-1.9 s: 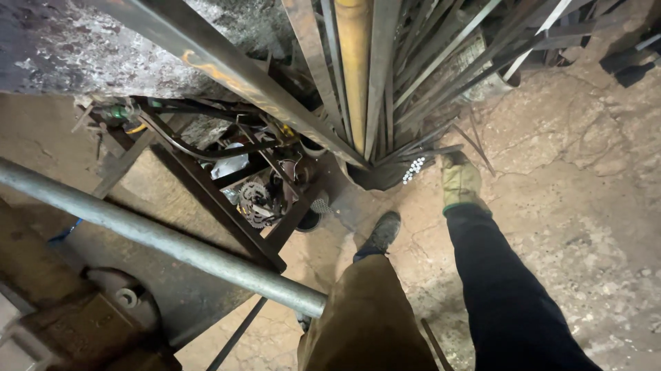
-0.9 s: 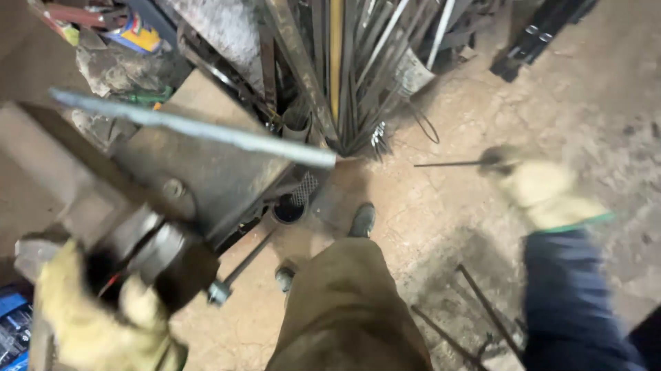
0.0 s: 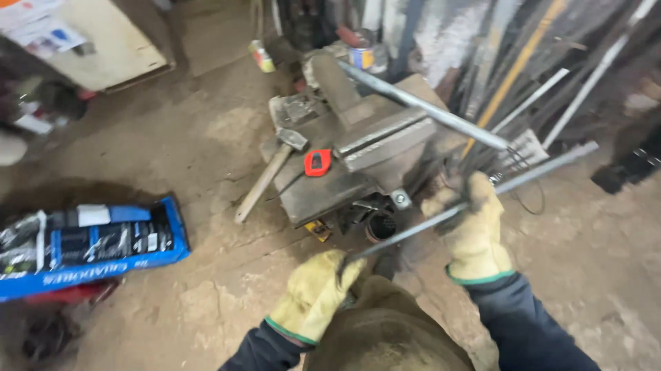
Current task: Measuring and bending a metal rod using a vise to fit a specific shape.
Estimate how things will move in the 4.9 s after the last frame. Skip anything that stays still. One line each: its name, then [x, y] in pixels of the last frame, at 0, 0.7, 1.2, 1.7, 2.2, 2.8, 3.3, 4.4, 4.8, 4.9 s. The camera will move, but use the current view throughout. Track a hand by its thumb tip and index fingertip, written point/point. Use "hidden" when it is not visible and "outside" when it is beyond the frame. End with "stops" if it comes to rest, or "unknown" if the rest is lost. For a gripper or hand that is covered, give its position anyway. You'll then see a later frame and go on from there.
thin steel rod: [470, 203] [428, 190] [410, 187] [400, 189] [394, 184] [387, 179] stops
red tape measure: [318, 162] [318, 162] [318, 162] [318, 162] [318, 162] [318, 162] hidden [301, 278] [217, 265] [220, 254]
steel vise handle: [396, 208] [396, 208] [396, 208] [396, 208] [361, 260] [472, 226] [456, 213] stops
left hand: [361, 265]/[341, 264] [307, 179]/[336, 187] [316, 213]/[302, 218] [310, 225]/[304, 222] [305, 220]/[297, 221] [279, 194]/[284, 176] [339, 190]/[347, 167] [297, 307]/[311, 249] [224, 280]/[247, 252] [231, 269]/[252, 243]
right hand: [484, 173]/[460, 183] [487, 164]/[490, 154] [460, 168]/[454, 167] [469, 202]/[465, 202] [371, 268]/[366, 264] [505, 234]/[494, 217] [391, 277]/[392, 262] [345, 268]/[343, 254] [385, 232]/[370, 239] [389, 239]/[374, 236]

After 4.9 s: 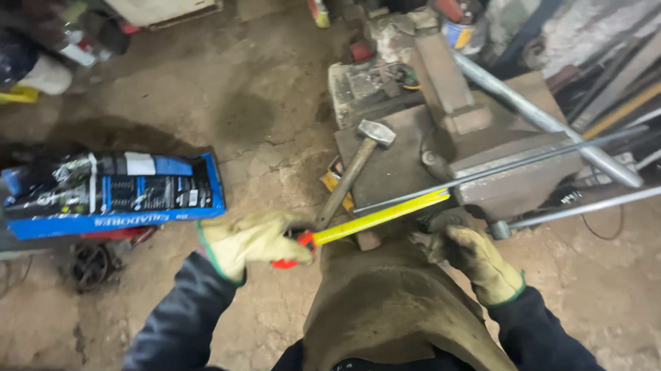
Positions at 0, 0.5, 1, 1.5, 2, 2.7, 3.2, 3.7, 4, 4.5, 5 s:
thin steel rod: [501, 168] [501, 168] [501, 168] [501, 168] [501, 168] [543, 157] [562, 157] [582, 148] [590, 145] [575, 145] [619, 160]
red tape measure: [296, 247] [290, 232] [289, 226] [294, 215] [382, 196] [434, 166] stops
steel vise handle: [584, 209] [584, 209] [584, 209] [584, 209] [584, 209] [618, 198] [529, 246] [490, 241] [490, 241] [596, 205] outside
left hand: [307, 263]/[318, 234] [310, 249]/[315, 227] [311, 241]/[316, 220] [318, 224]/[325, 204] [380, 226]/[370, 195] [443, 197]/[431, 195] [436, 198]/[424, 197] [444, 197]/[432, 194] [447, 195]/[434, 192] [430, 200]/[422, 197] [403, 177]/[382, 155]
right hand: [456, 229]/[435, 226] [455, 239]/[438, 239] [456, 243]/[443, 240] [452, 243]/[436, 240] [426, 264]/[422, 257] [622, 190]/[599, 181] [441, 278]/[450, 256] [405, 289]/[402, 256] [438, 237]/[401, 243] [550, 213]/[542, 198] [612, 205]/[581, 204]

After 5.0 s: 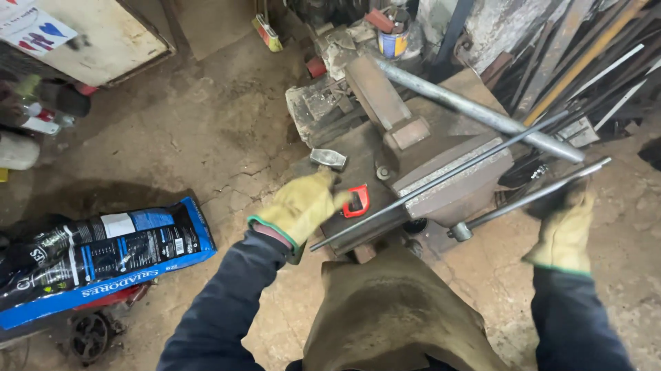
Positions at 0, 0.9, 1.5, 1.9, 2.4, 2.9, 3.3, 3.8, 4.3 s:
thin steel rod: [442, 179] [442, 179] [442, 179] [442, 179] [442, 179] [442, 179] [503, 232] [350, 44] [350, 44]
red tape measure: [355, 201] [361, 287] [281, 280] [284, 270] [297, 266] [344, 214] [355, 235] stops
steel vise handle: [535, 196] [535, 196] [535, 196] [535, 196] [535, 196] [510, 212] [570, 260] [552, 322] [500, 253]
left hand: [357, 197]/[339, 178] [366, 311]/[373, 246] [303, 288]/[307, 255] [313, 277]/[317, 246] [320, 278]/[323, 243] [341, 225]/[331, 204] [388, 341]/[372, 322] [337, 297]/[322, 284] [302, 254]/[284, 254]
right hand: [573, 189]/[549, 191] [391, 278]/[391, 261] [444, 241]/[430, 250] [449, 239]/[435, 244] [451, 247]/[442, 244] [521, 215]/[535, 157] [537, 171]/[559, 106] [526, 213]/[541, 168] [495, 229]/[512, 196]

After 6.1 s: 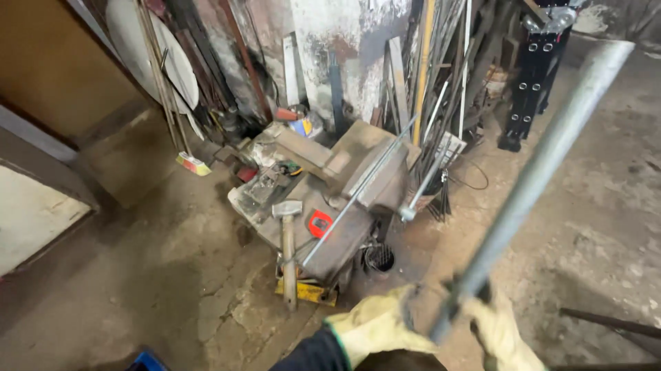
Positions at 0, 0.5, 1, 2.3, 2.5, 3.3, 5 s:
thin steel rod: [359, 190] [359, 190] [359, 190] [255, 136] [216, 125] [191, 116] [314, 172]
galvanized steel pipe: [532, 185] [286, 291] hidden [203, 288] [183, 284] [195, 245] [351, 173]
right hand: [461, 294]/[461, 282] [312, 285]/[309, 290] [289, 277]/[292, 264] [237, 307]/[209, 308] [219, 309]/[204, 308] [225, 281]/[227, 279] [352, 208]/[347, 207]

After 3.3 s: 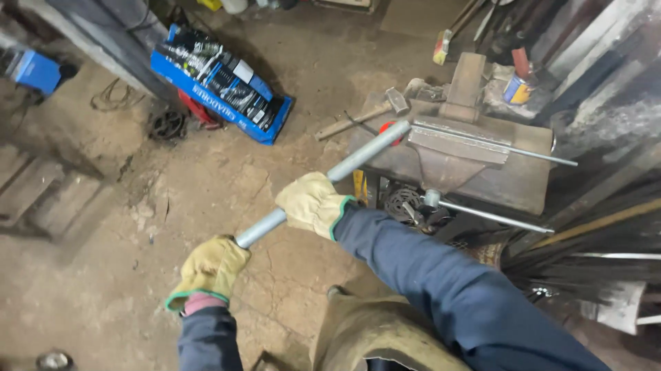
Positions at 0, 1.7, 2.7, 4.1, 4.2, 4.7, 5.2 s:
thin steel rod: [452, 133] [440, 290] [440, 290] [440, 290] [440, 290] [440, 290] [397, 302]
galvanized steel pipe: [322, 184] [438, 308] outside [493, 341] [493, 349] [451, 324] [464, 338]
left hand: [212, 225]/[205, 224] [329, 332]/[323, 315] unknown
right hand: [293, 210]/[295, 212] [398, 323]/[398, 316] outside outside outside outside outside

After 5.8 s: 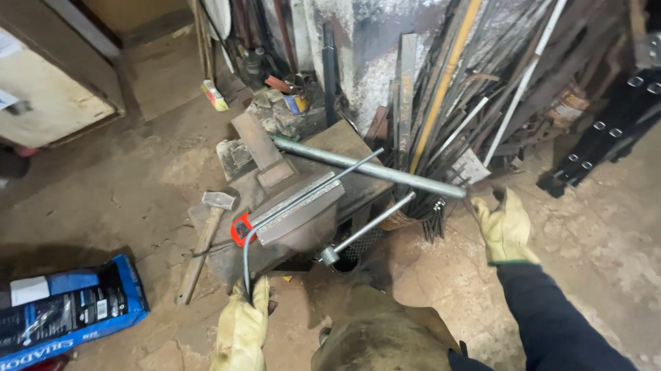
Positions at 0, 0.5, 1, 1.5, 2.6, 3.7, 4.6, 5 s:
thin steel rod: [290, 204] [296, 182] [299, 181] [298, 166] [313, 167] hidden hidden [384, 234]
steel vise handle: [373, 224] [373, 224] [370, 216] [364, 218] [328, 228] [415, 259] hidden hidden
left hand: [257, 310]/[254, 303] [276, 253]/[269, 253] [272, 264]/[270, 267] [253, 218]/[259, 238] [288, 206]/[294, 228] [295, 183]/[297, 199] unknown
right hand: [471, 205]/[491, 189] [449, 325]/[452, 329] [387, 218]/[394, 193] [387, 211]/[401, 200] [320, 241]/[315, 225] unknown

